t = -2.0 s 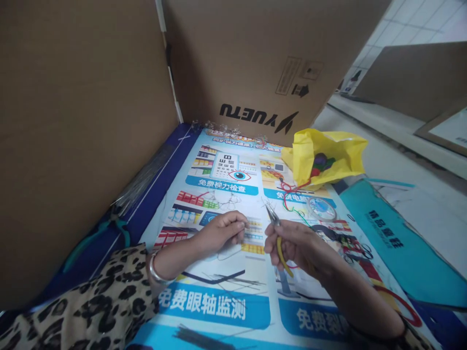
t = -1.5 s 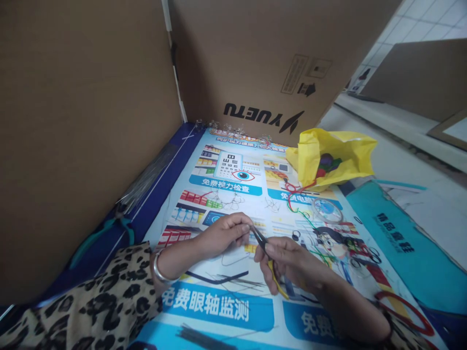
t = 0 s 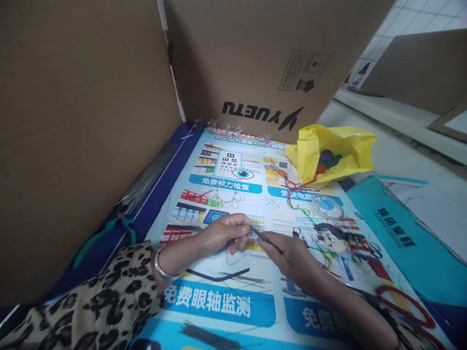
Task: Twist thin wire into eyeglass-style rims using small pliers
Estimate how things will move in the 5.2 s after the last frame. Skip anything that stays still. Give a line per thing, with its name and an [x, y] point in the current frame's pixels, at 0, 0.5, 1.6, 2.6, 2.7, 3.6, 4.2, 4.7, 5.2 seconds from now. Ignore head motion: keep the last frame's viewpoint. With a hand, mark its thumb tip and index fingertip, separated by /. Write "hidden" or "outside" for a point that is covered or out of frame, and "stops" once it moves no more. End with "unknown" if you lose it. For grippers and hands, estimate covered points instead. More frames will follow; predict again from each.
yellow-handled needle-nose pliers: [274, 247] [273, 241] [271, 251] [273, 245] [273, 243] [279, 232] [266, 234] [268, 240] [267, 241]
thin silver wire piece: [242, 237] [241, 239] [243, 237] [245, 240] [245, 240] [253, 232] stops
left hand: [250, 228]/[248, 235] [248, 229]/[246, 237] [249, 232]/[250, 236] [252, 233]/[248, 239] [251, 232]/[248, 239] [249, 219]/[245, 224] [250, 226]/[245, 231] stops
right hand: [261, 243]/[264, 254] [266, 242]/[265, 236] [261, 247]/[271, 263] [267, 247]/[268, 245] [266, 246]/[268, 244] [269, 234]/[269, 237] [256, 235]/[257, 237] stops

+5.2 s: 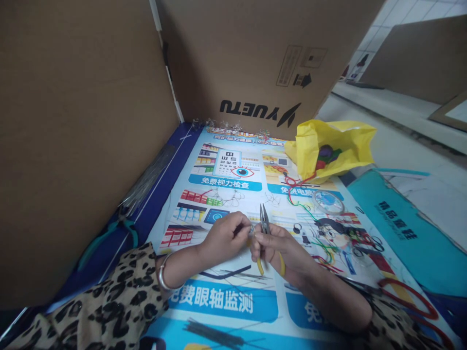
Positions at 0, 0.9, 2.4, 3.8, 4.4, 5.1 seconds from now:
yellow-handled needle-nose pliers: [267, 238] [269, 234] [274, 233] stops
right hand: [258, 235]/[258, 238] [260, 235]/[261, 238] [279, 234]/[273, 231] [280, 234]/[273, 231] [276, 234]/[271, 229] [278, 230]/[274, 230]

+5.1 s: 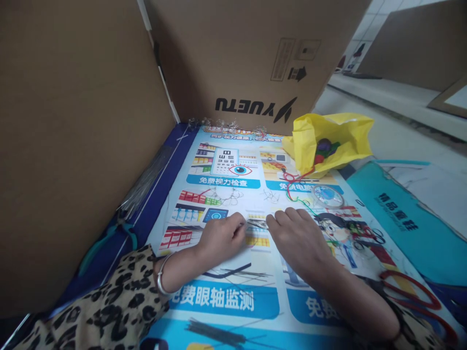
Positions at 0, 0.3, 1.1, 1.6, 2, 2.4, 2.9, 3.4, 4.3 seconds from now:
yellow-handled needle-nose pliers: [274, 227] [272, 226] [271, 226] [271, 227] [272, 229] [273, 229] [276, 221] [272, 250] [263, 241]
left hand: [240, 226]/[241, 228] [237, 225]/[238, 228] [236, 230]/[238, 232] [237, 231]/[238, 236] [240, 235]/[240, 241] [240, 234]/[240, 239] [236, 222]/[238, 223] [232, 217]/[235, 217] [238, 222]/[238, 225]
right hand: [277, 227]/[273, 227] [275, 225]/[271, 221] [273, 224]/[264, 217] [273, 225]/[266, 222] [273, 227]/[267, 224] [274, 226]/[269, 224] [275, 217]/[268, 208] [266, 241]/[250, 238] [262, 226]/[250, 238]

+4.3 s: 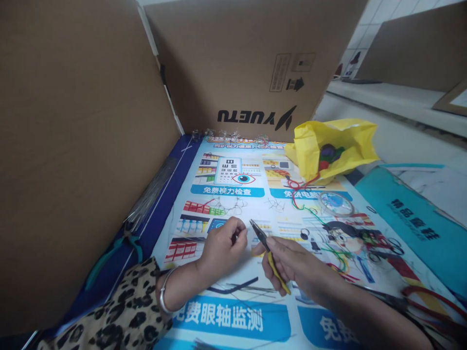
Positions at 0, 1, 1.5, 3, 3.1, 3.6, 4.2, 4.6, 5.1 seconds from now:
yellow-handled needle-nose pliers: [269, 254] [278, 250] [271, 247] [270, 245] stops
left hand: [243, 233]/[243, 236] [250, 234]/[247, 239] [245, 230]/[244, 236] [242, 233]/[245, 238] [243, 228]/[244, 234] [245, 223]/[244, 230] [249, 232]/[247, 239] stops
right hand: [267, 238]/[256, 250] [273, 241]/[272, 262] [264, 243]/[269, 259] [261, 244]/[273, 256] [262, 246]/[273, 258] [264, 243]/[274, 257] stops

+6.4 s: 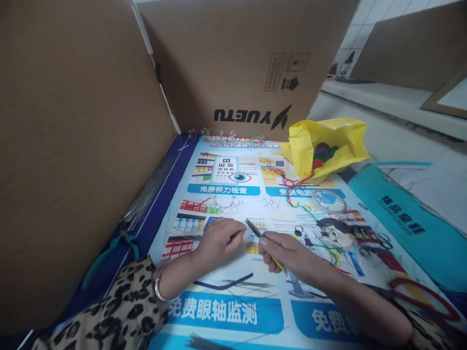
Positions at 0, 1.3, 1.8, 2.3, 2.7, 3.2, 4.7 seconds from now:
yellow-handled needle-nose pliers: [266, 245] [267, 245] [271, 243] [270, 255] [258, 226] [258, 227] [260, 221]
left hand: [238, 233]/[245, 237] [237, 232]/[240, 237] [238, 232]/[242, 237] [233, 228]/[234, 231] [236, 230]/[234, 232] [235, 226]/[229, 229] [244, 264]/[248, 250]
right hand: [261, 239]/[263, 254] [261, 237]/[264, 254] [265, 241]/[277, 258] [262, 246]/[268, 263] [252, 231]/[258, 230] [254, 227]/[256, 231] [255, 224]/[256, 220]

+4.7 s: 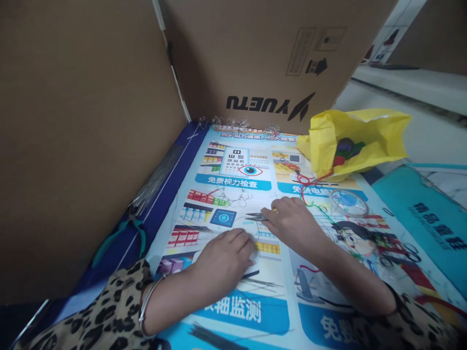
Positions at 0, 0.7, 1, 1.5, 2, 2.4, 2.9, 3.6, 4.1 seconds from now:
yellow-handled needle-nose pliers: [270, 218] [273, 218] [276, 219] [272, 217] [272, 217] [270, 219] [271, 220] [265, 229] [267, 227]
thin silver wire piece: [250, 232] [250, 230] [248, 230] [247, 232] [247, 232] [247, 233] [250, 231] [246, 241] [247, 237]
left hand: [251, 260]/[255, 247] [246, 261]/[254, 245] [239, 243]/[242, 232] [239, 244]/[243, 233] [238, 252]/[243, 236] [246, 255]/[250, 231] [246, 257]/[252, 237] [238, 251]/[244, 250] [236, 252]/[246, 248]
right hand: [265, 220]/[266, 217] [266, 221]/[268, 215] [268, 225]/[268, 209] [260, 230]/[255, 226] [259, 229]/[255, 227] [260, 230]/[257, 230] [260, 234]/[259, 234] [254, 247]/[256, 247] [262, 228]/[254, 223]

